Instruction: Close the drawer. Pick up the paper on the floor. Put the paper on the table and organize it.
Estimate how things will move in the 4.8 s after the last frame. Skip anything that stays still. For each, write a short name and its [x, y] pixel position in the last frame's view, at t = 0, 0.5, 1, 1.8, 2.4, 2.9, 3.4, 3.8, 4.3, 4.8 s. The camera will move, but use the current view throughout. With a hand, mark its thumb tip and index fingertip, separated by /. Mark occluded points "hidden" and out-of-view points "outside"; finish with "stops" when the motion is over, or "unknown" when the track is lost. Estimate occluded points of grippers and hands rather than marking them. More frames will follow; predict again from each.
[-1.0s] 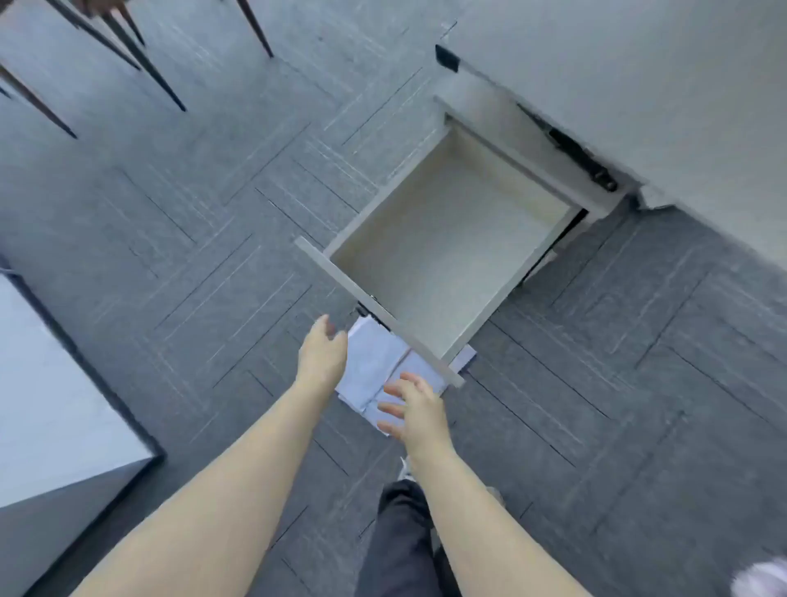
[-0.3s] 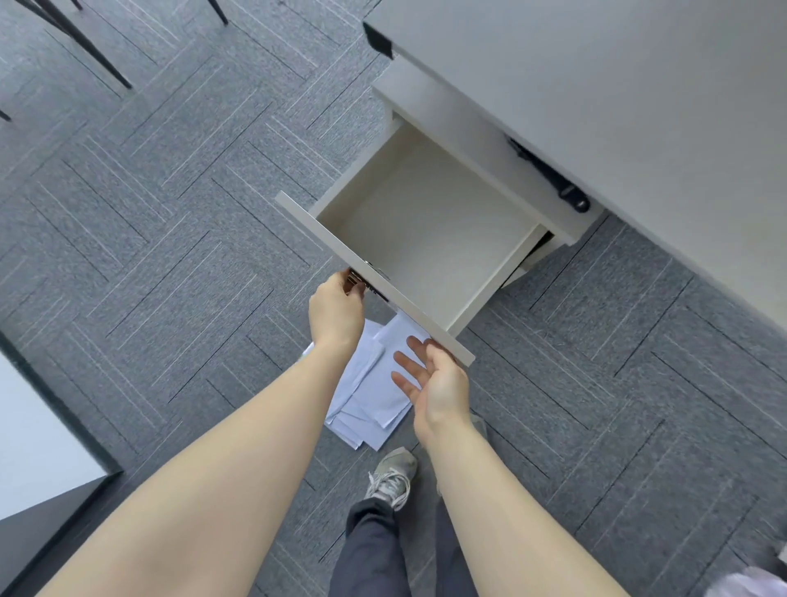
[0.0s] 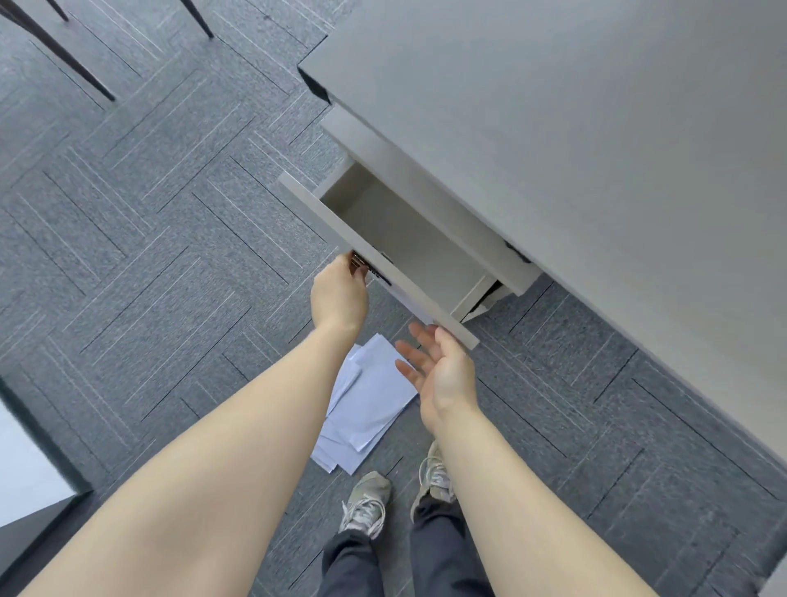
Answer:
light grey drawer with combination lock: [396, 249] [423, 223] [422, 230] [430, 234] [430, 234] [430, 234] [430, 234] [430, 234] [430, 234] hidden
stack of white paper sheets: [364, 401] [364, 401] [364, 401] [364, 401] [351, 392] [342, 386] [338, 375] [212, 242] hidden outside
left hand: [358, 267]/[359, 268] [401, 216]/[394, 218] [396, 221]/[402, 232] [242, 393]/[249, 396] [302, 385]/[296, 379] [305, 395]/[296, 380] [288, 416]/[295, 398] [79, 337]/[106, 311] unknown
right hand: [438, 332]/[424, 325] [485, 284]/[468, 277] [485, 283]/[467, 277] [334, 423]/[335, 421] [368, 420]/[380, 426] [339, 405]/[351, 411] [333, 419]/[337, 412] [157, 430]/[133, 447] unknown

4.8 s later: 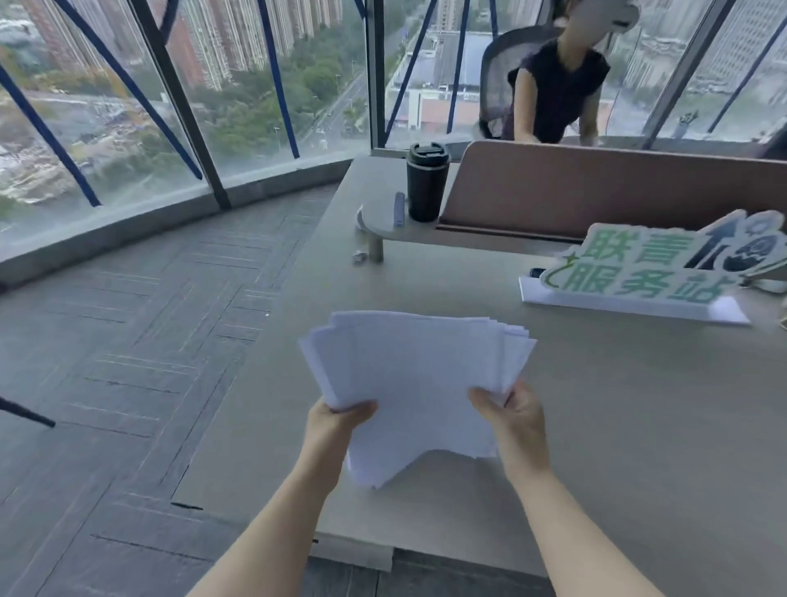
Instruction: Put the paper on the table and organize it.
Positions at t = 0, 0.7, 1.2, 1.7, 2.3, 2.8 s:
stack of white paper sheets: [418, 384] [415, 319] [420, 339] [416, 363] [338, 325] [336, 327]
left hand: [377, 411]/[372, 395] [341, 310]/[335, 294] [343, 334]/[340, 322] [348, 370]/[348, 364] [280, 327]/[275, 326] [271, 326]/[259, 321]
right hand: [471, 395]/[477, 381] [470, 312]/[474, 320] [478, 351]/[478, 343] [462, 402]/[456, 404] [383, 341]/[385, 340] [399, 338]/[410, 355]

